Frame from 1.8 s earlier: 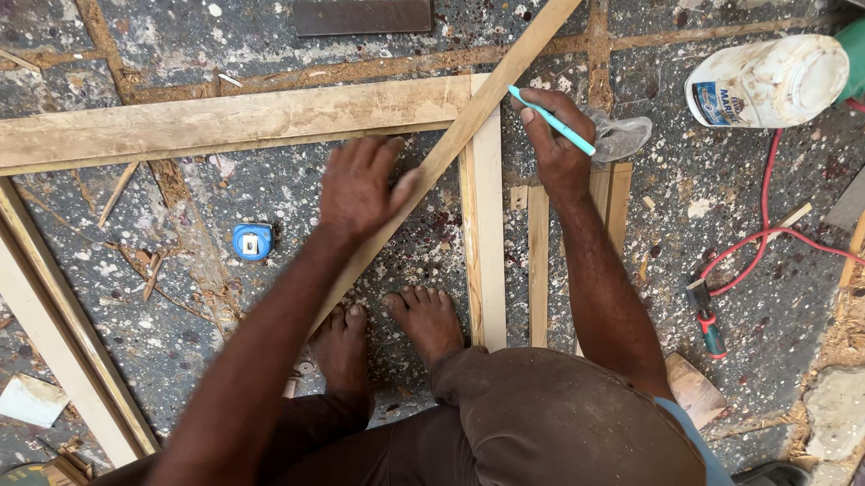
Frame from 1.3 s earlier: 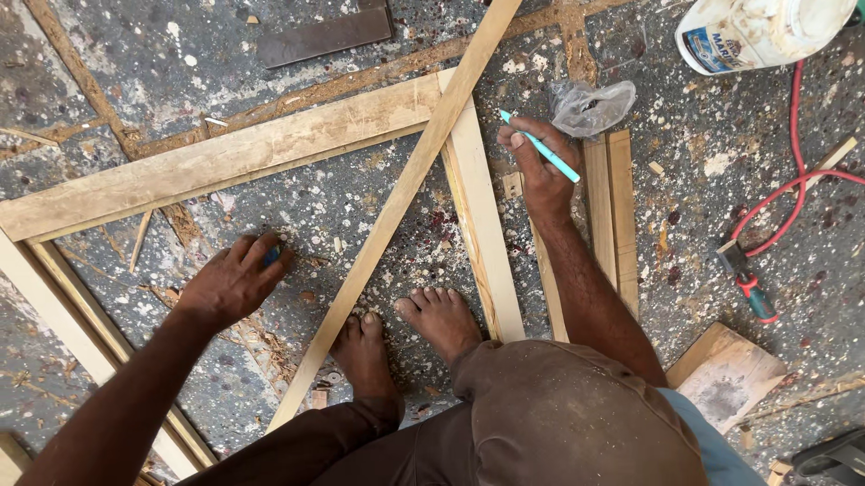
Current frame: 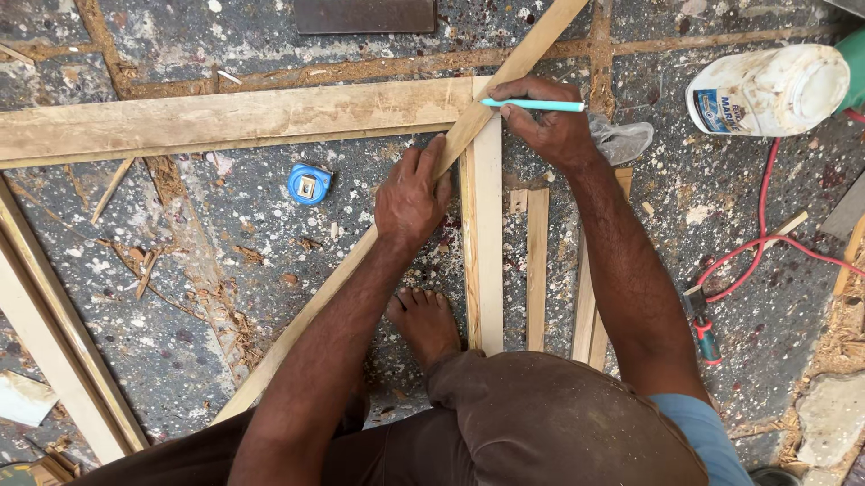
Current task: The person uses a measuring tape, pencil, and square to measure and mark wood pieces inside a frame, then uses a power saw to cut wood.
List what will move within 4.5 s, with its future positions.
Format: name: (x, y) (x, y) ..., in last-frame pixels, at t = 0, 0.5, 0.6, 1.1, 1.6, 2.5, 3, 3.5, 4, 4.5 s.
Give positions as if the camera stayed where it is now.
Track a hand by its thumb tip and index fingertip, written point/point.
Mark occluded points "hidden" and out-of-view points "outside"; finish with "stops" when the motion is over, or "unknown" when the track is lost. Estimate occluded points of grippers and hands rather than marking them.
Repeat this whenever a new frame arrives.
long thin wooden strip: (403, 205) (402, 207) (402, 206) (406, 204) (402, 206) (367, 210) stops
left hand: (445, 178)/(436, 139) (472, 156)/(446, 123) (476, 151)/(449, 124) (474, 147)/(449, 122) (473, 145)/(448, 123) (448, 126)/(422, 105) stops

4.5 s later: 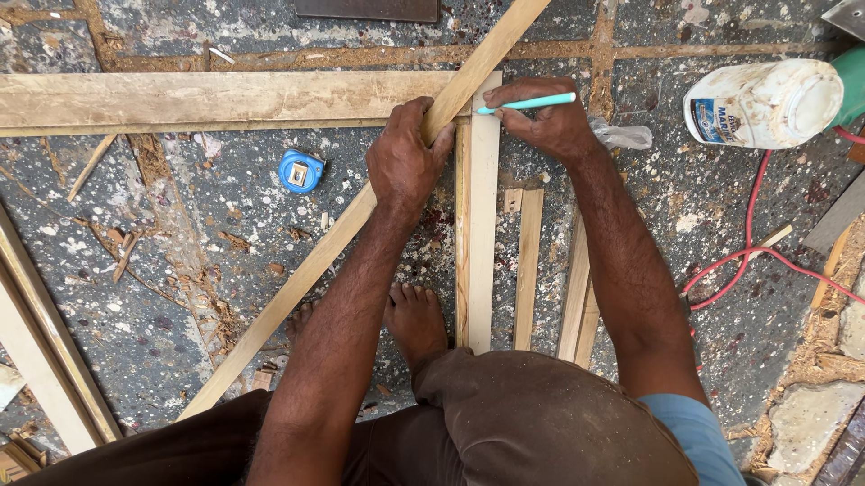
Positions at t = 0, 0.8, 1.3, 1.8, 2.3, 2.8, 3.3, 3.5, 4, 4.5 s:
long thin wooden strip: (362, 207) (379, 201) (378, 200) (375, 204) (374, 202) (373, 200) (378, 209) (399, 194) (367, 100) outside
turquoise pencil: (528, 104) (545, 105) (532, 102) (534, 101) (534, 100) (532, 95) (545, 114) (556, 185) (577, 262) (577, 262)
left hand: (452, 130)/(425, 104) (459, 136)/(437, 110) (460, 138)/(439, 111) (461, 139)/(439, 111) (459, 139)/(439, 110) (459, 139)/(439, 109) (459, 151)/(438, 113) (473, 144)/(459, 106) (455, 105)/(453, 67) (262, 89)/(235, 61)
right hand: (503, 115)/(495, 104) (514, 110)/(505, 100) (503, 111)/(494, 99) (501, 115)/(493, 97) (498, 114)/(492, 98) (497, 113)/(489, 97) (512, 117)/(504, 117) (525, 196)/(532, 220) (586, 315)/(590, 311) (606, 374)/(612, 367)

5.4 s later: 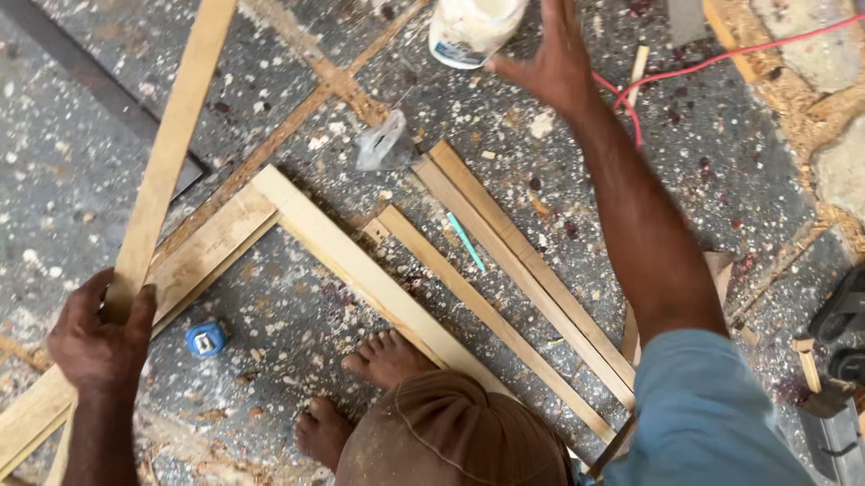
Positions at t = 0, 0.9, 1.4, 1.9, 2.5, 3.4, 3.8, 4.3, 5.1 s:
long thin wooden strip: (119, 311) (100, 281) (33, 310) (82, 329) (146, 355) (159, 389) (147, 423) (152, 428) (157, 409)
white glue bottle: (476, 27) (730, 160) (791, 135) (791, 135) hidden hidden hidden hidden hidden
green power saw with red cord: hidden hidden outside outside outside outside (256, 160) (259, 180) (276, 143)
left hand: (146, 293)/(114, 287) (125, 301)/(93, 292) (74, 344)/(40, 341) unknown
right hand: (499, 64)/outside (718, 150)/(812, 125) outside outside outside outside (221, 238)/(182, 205) (208, 271)/(173, 240) (224, 244)/(206, 229)

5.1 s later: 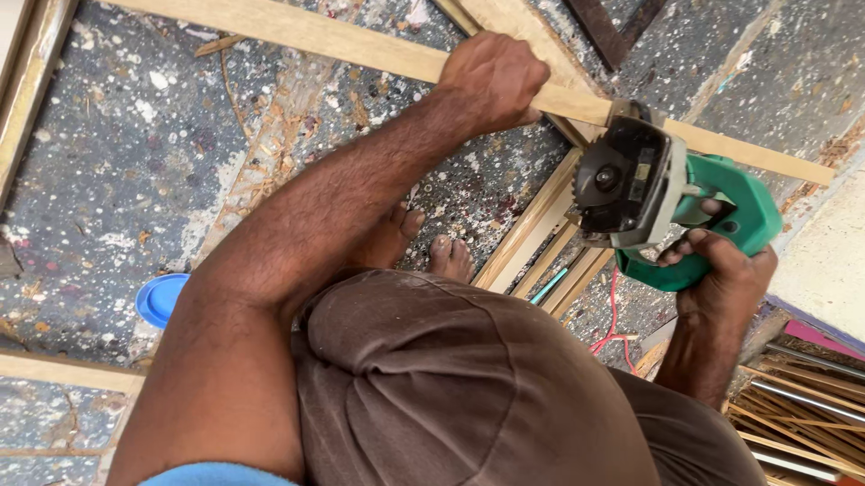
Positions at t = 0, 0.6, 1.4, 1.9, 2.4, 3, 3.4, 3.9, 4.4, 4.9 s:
long thin wooden strip: (351, 43) (367, 51) (369, 58) (343, 57) (556, 95) (325, 26) (356, 20) stops
blue tape measure: (499, 129) (499, 129) (499, 129) (499, 129) (499, 129) (499, 129) (499, 129) (528, 141) (499, 144) (508, 179)
green power saw with red cord: (669, 200) (664, 193) (665, 186) (668, 186) (676, 164) (784, 190) (844, 182) (827, 167) (759, 172) (768, 201)
left hand: (533, 112)/(518, 82) (528, 100)/(518, 79) (530, 116)/(514, 88) (526, 120)/(510, 96) (534, 121)/(525, 92) (512, 124)/(517, 93) (522, 109)/(528, 74) (534, 136)/(540, 97) (491, 169)/(519, 133) (480, 141)/(504, 100)
right hand: (700, 234)/(705, 211) (696, 235)/(700, 206) (695, 229)/(696, 201) (692, 231)/(697, 207) (703, 214)/(706, 184) (771, 249)/(772, 240) (819, 203)/(809, 205) (809, 202)/(801, 201) (767, 202)/(744, 181) (738, 241)/(718, 224)

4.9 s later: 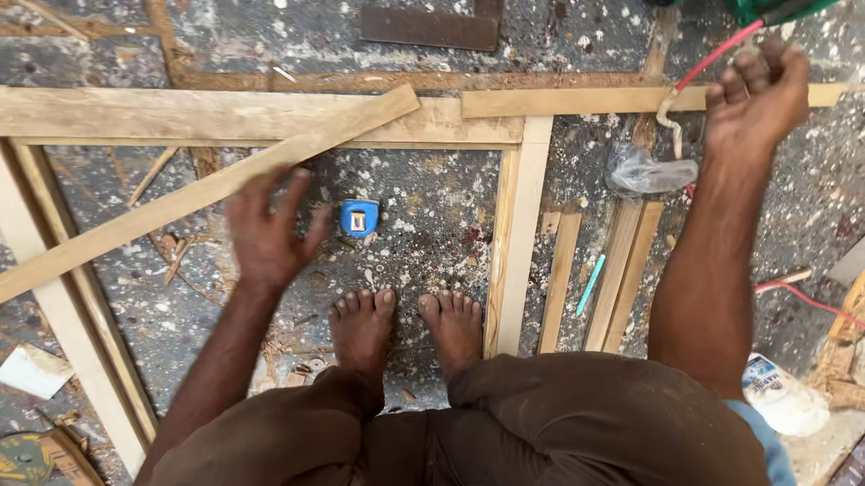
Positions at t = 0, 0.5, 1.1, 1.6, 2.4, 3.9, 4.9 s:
long thin wooden strip: (203, 193) (233, 223) (311, 279) (321, 270) stops
turquoise pencil: (591, 285) (591, 285) (600, 293) (646, 287) hidden (580, 123) (542, 115)
blue tape measure: (358, 219) (358, 219) (358, 219) (379, 218) (374, 262) (272, 118) (300, 91)
left hand: (325, 209)/(304, 175) (274, 219)/(247, 213) (339, 292)/(299, 289) (387, 245)/(398, 210) (401, 254)/(387, 233) (284, 113)/(276, 113) (300, 84)/(302, 79)
right hand: (809, 54)/(771, 44) (639, 256)/(652, 243) (596, 292)/(614, 270) (641, 285)/(643, 270) unknown

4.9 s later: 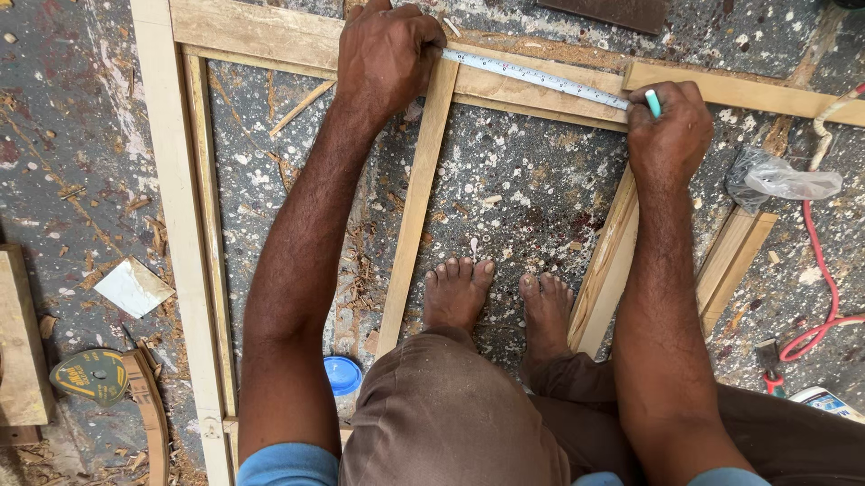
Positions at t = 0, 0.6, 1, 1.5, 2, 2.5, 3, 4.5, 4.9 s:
turquoise pencil: (653, 104) (626, 86) (591, 98) (546, 100) (511, 98) (493, 82) (487, 81) (484, 93) (483, 96)
right hand: (636, 108)/(638, 100) (669, 57)/(617, 67) (572, 82)/(570, 68) (517, 95)/(517, 84) (482, 89)/(479, 73) (461, 76)/(464, 60) (458, 75)/(461, 57) (456, 80)/(455, 62) (458, 82)/(458, 63)

